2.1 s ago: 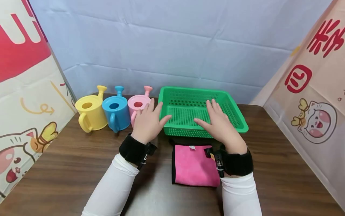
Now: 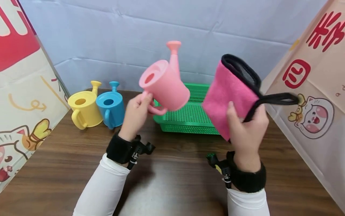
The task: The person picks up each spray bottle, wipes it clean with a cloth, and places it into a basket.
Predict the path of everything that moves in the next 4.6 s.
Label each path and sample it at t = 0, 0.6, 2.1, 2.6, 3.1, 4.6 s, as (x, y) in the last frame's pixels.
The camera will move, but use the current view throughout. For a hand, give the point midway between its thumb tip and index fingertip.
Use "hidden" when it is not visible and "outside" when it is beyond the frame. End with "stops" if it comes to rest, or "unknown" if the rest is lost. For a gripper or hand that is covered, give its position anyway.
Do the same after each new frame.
pink watering can: (165, 86) (183, 100) (185, 101) (180, 101) (179, 94) (187, 105)
pink cloth with black trim: (195, 143) (208, 112) (203, 116) (196, 118) (177, 118) (207, 118)
left hand: (157, 99) (179, 115) (181, 117) (180, 118) (178, 114) (182, 118)

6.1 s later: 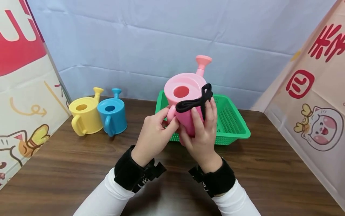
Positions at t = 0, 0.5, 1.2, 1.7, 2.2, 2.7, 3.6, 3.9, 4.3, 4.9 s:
pink watering can: (184, 94) (190, 103) (186, 95) (194, 104) (189, 100) (189, 96) (189, 90) (189, 91) (192, 94) (197, 101)
pink cloth with black trim: (189, 115) (210, 119) (192, 114) (217, 117) (208, 114) (199, 114) (191, 111) (192, 112) (201, 115) (222, 116)
left hand: (181, 120) (182, 122) (181, 121) (187, 122) (184, 119) (186, 121) (185, 116) (185, 119) (187, 123) (187, 115)
right hand: (190, 115) (222, 103) (193, 115) (232, 100) (217, 101) (201, 112) (192, 114) (192, 113) (202, 115) (230, 105)

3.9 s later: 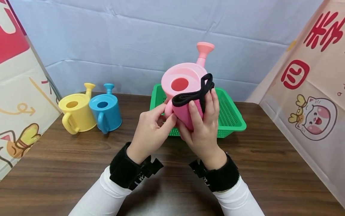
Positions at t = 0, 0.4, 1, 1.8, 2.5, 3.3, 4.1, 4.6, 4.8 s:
pink watering can: (183, 85) (186, 89) (192, 96) (186, 87) (187, 89) (186, 94) (187, 98) (188, 95) (189, 96)
pink cloth with black trim: (187, 108) (196, 111) (217, 111) (193, 108) (194, 111) (201, 116) (211, 112) stops
right hand: (187, 109) (197, 111) (226, 99) (192, 111) (193, 112) (202, 115) (223, 97) (220, 100) (223, 101)

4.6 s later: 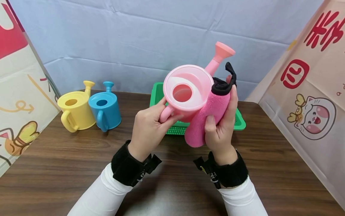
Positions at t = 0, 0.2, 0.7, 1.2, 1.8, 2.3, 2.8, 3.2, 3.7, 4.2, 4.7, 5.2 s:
pink watering can: (188, 94) (189, 94) (193, 97) (190, 92) (182, 86) (179, 88) (184, 96) (176, 91) (184, 98) (174, 93) (182, 95) (178, 93)
pink cloth with black trim: (210, 110) (211, 111) (216, 111) (207, 109) (207, 110) (206, 107) (216, 107) (195, 110) (215, 107) (194, 111) (212, 106) (202, 110)
left hand: (182, 112) (183, 109) (178, 121) (182, 119) (186, 122) (185, 122) (187, 123) (186, 121) (187, 123) (184, 120) (187, 124) (187, 122)
right hand: (221, 99) (223, 100) (226, 97) (216, 102) (217, 101) (215, 97) (232, 89) (198, 106) (227, 90) (197, 105) (218, 95) (207, 101)

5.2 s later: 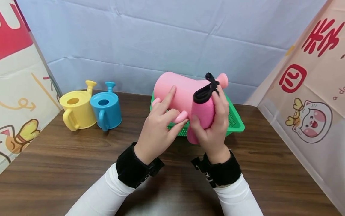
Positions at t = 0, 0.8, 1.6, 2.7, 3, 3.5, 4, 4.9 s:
pink watering can: (180, 94) (177, 90) (187, 94) (189, 94) (184, 94) (186, 99) (188, 100) (188, 102)
pink cloth with black trim: (203, 109) (196, 112) (218, 109) (223, 114) (217, 110) (217, 114) (220, 117) (219, 116)
left hand: (188, 121) (185, 120) (188, 122) (193, 124) (188, 124) (188, 128) (189, 129) (193, 130)
right hand: (208, 101) (199, 107) (228, 101) (232, 107) (226, 101) (220, 98) (224, 100) (223, 102)

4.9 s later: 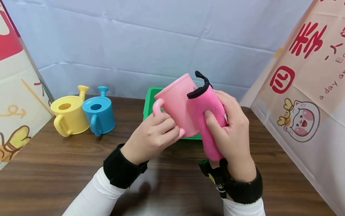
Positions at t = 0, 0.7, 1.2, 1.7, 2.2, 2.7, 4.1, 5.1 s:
pink watering can: (178, 103) (166, 94) (183, 118) (162, 104) (186, 125) (165, 108) (182, 130) (159, 101)
pink cloth with black trim: (208, 117) (182, 113) (212, 117) (183, 117) (209, 115) (188, 119) (191, 111) (183, 120)
left hand: (183, 131) (176, 131) (179, 141) (179, 138) (181, 146) (181, 142) (184, 146) (177, 135)
right hand: (211, 103) (187, 111) (212, 100) (190, 111) (212, 99) (191, 113) (193, 108) (185, 119)

